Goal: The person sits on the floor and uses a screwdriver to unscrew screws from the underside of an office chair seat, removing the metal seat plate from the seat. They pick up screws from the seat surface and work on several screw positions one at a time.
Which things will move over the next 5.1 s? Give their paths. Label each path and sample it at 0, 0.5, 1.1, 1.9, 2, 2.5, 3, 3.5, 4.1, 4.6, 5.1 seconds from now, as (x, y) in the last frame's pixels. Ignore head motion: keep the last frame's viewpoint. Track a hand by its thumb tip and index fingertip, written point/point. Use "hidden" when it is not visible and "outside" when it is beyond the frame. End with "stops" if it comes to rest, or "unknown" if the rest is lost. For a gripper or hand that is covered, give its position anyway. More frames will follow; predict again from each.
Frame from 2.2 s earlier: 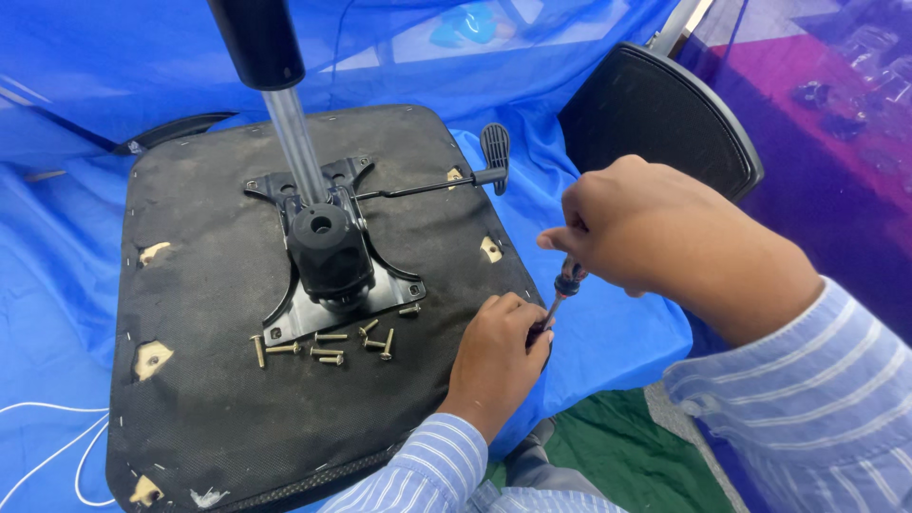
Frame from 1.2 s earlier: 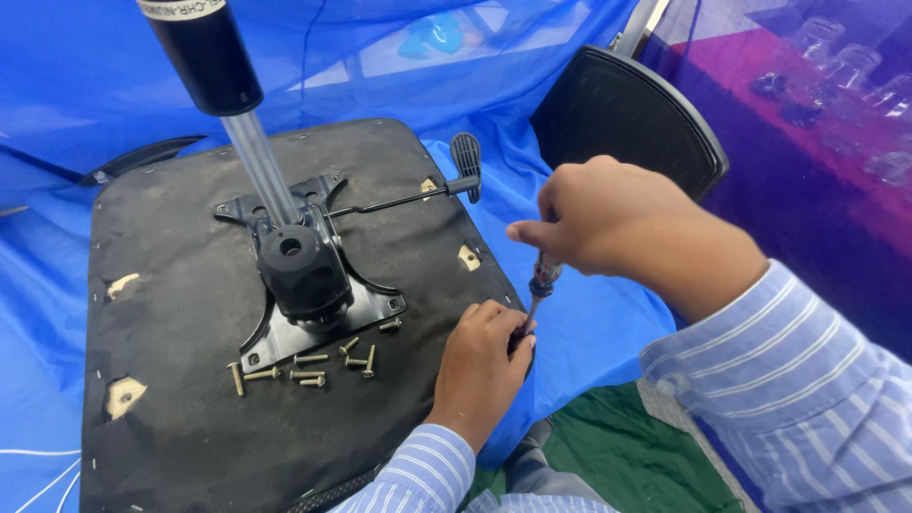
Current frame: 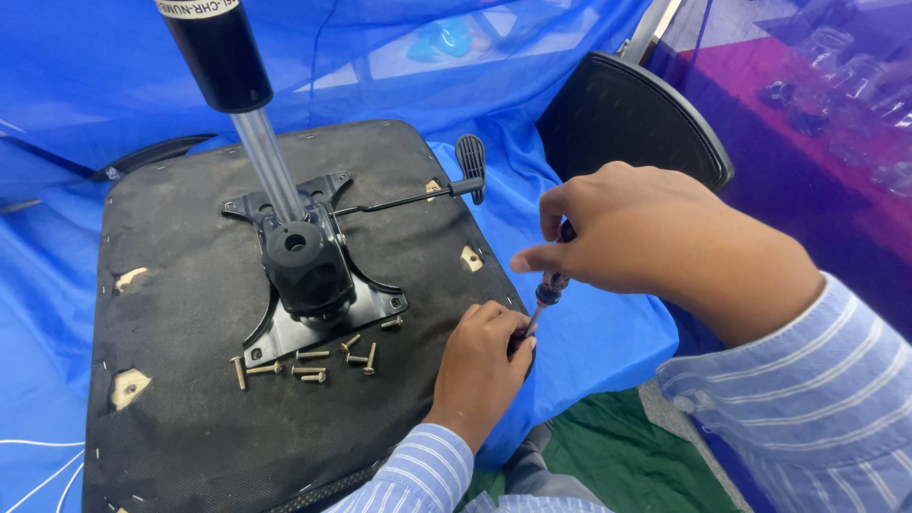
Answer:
screwdriver: (551, 286) (546, 287) (562, 281) (511, 285) (512, 286) (534, 281) (526, 232) (499, 203) (474, 208) (475, 200) (460, 200)
short brass screw: (392, 323) (392, 323) (392, 323) (396, 331) (401, 324) (468, 249) (469, 255) hidden hidden hidden hidden
left hand: (532, 340)/(527, 332) (532, 345)/(528, 333) (484, 379)/(486, 352) (396, 332)/(386, 322) (402, 326)/(393, 317) (469, 248)/(470, 234) (470, 259)/(472, 251) (474, 257)/(467, 254) stops
right hand: (520, 270)/(563, 251) (525, 263)/(565, 245) (586, 272)/(572, 245) (510, 282)/(507, 261) (515, 285)/(512, 263) (539, 275)/(547, 261) (536, 223)/(544, 207) (509, 192)/(502, 175) (493, 195)/(482, 202) (461, 160)/(491, 139) (431, 171)/(458, 146)

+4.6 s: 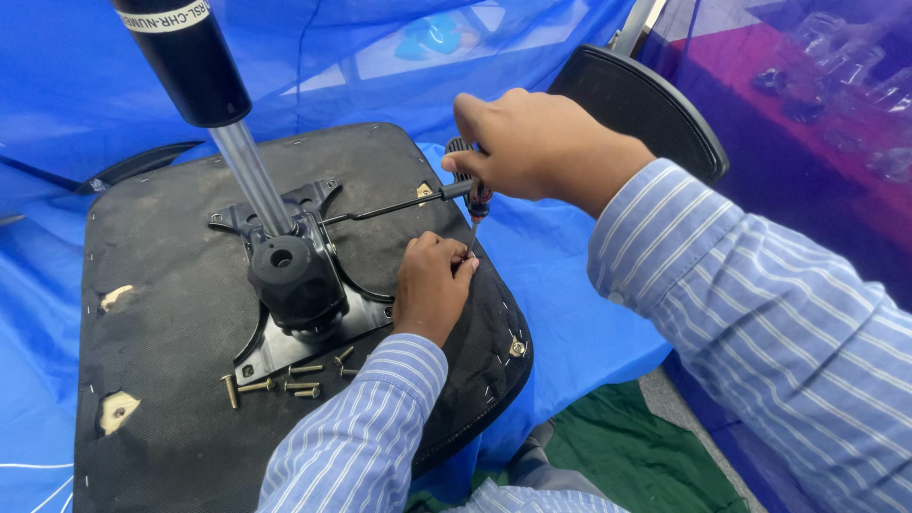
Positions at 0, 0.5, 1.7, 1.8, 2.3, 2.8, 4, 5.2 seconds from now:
screwdriver: (479, 204) (464, 205) (477, 201) (473, 205) (483, 203) (476, 205) (480, 203) (514, 309)
left hand: (475, 261)/(466, 261) (476, 261)/(467, 261) (476, 260)/(467, 258) (477, 258)/(468, 258) (478, 259)/(470, 256) (479, 260)/(469, 259) (482, 260)/(473, 259) (372, 394)/(362, 378)
right hand: (463, 163)/(494, 141) (434, 176)/(460, 150) (463, 181)/(471, 159) (436, 160)/(479, 133) (454, 163)/(501, 153) (448, 189)/(483, 150) (457, 161)/(497, 146) (493, 269)/(538, 265)

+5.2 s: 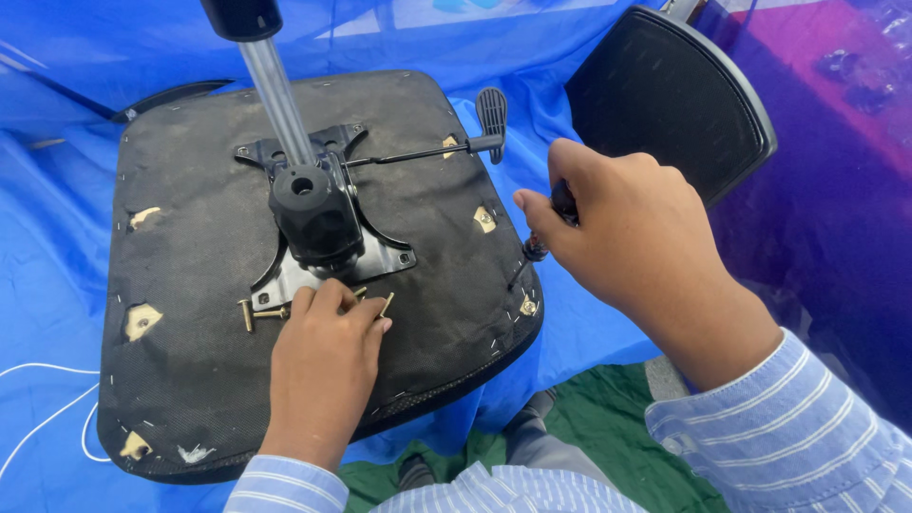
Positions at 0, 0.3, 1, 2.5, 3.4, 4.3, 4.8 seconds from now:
screwdriver: (537, 245) (534, 248) (531, 248) (491, 18) (461, 60) (459, 68) (444, 59)
left hand: (388, 321)/(380, 306) (416, 296)/(406, 293) (439, 269)/(434, 262) (448, 139)/(460, 131) (462, 142)/(460, 138) stops
right hand: (521, 202)/(567, 203) (516, 206)/(562, 205) (505, 218)/(546, 205) outside (462, 38)/(462, 23) (442, 40)/(467, 16) (400, 7)/outside

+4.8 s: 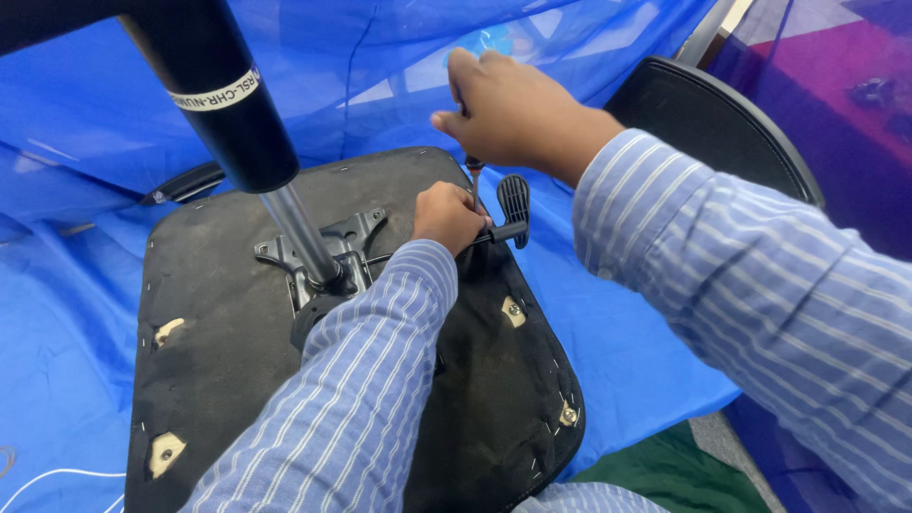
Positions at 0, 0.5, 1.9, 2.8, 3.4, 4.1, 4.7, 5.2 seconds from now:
right hand: (430, 118)/(459, 91) (440, 130)/(462, 110) (442, 132)/(469, 110) (452, 127)/(470, 91) (448, 117)/(487, 106) (451, 128)/(473, 107) (444, 137)/(463, 123) (430, 127)/(454, 104)

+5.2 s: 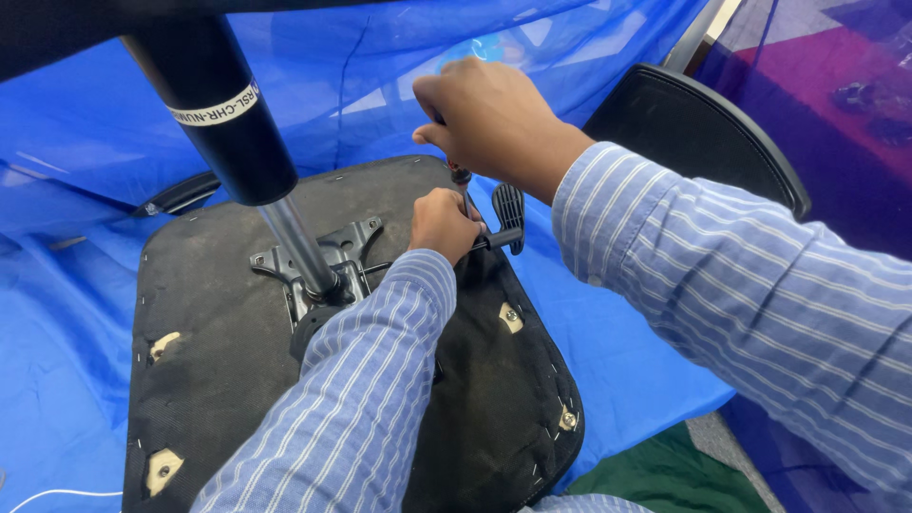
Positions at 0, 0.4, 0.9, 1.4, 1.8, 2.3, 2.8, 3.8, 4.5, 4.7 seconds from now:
right hand: (420, 137)/(442, 114) (428, 141)/(457, 107) (420, 133)/(453, 119) (432, 138)/(454, 129) (430, 137)/(462, 117) (415, 140)/(453, 120) (419, 155)/(442, 132) (425, 128)/(464, 129) (420, 142)/(446, 119) (419, 156)/(437, 125)

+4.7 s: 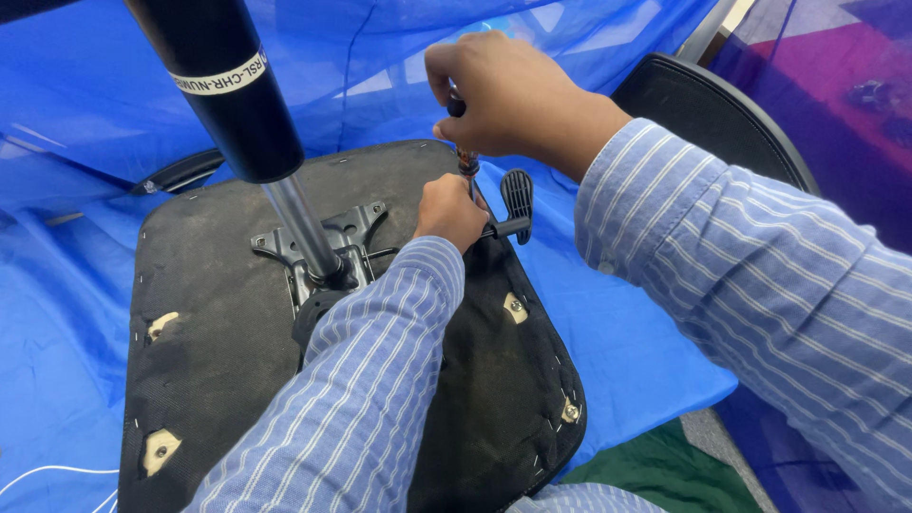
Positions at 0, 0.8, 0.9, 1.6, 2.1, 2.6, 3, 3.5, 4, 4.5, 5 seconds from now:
right hand: (432, 137)/(452, 106) (447, 159)/(451, 118) (440, 138)/(476, 114) (445, 133)/(460, 109) (432, 100)/(470, 99) (439, 108)/(484, 113) (433, 107)/(481, 92) (453, 115)/(501, 104) (437, 120)/(476, 94) (458, 136)/(470, 106) (461, 124)/(474, 100)

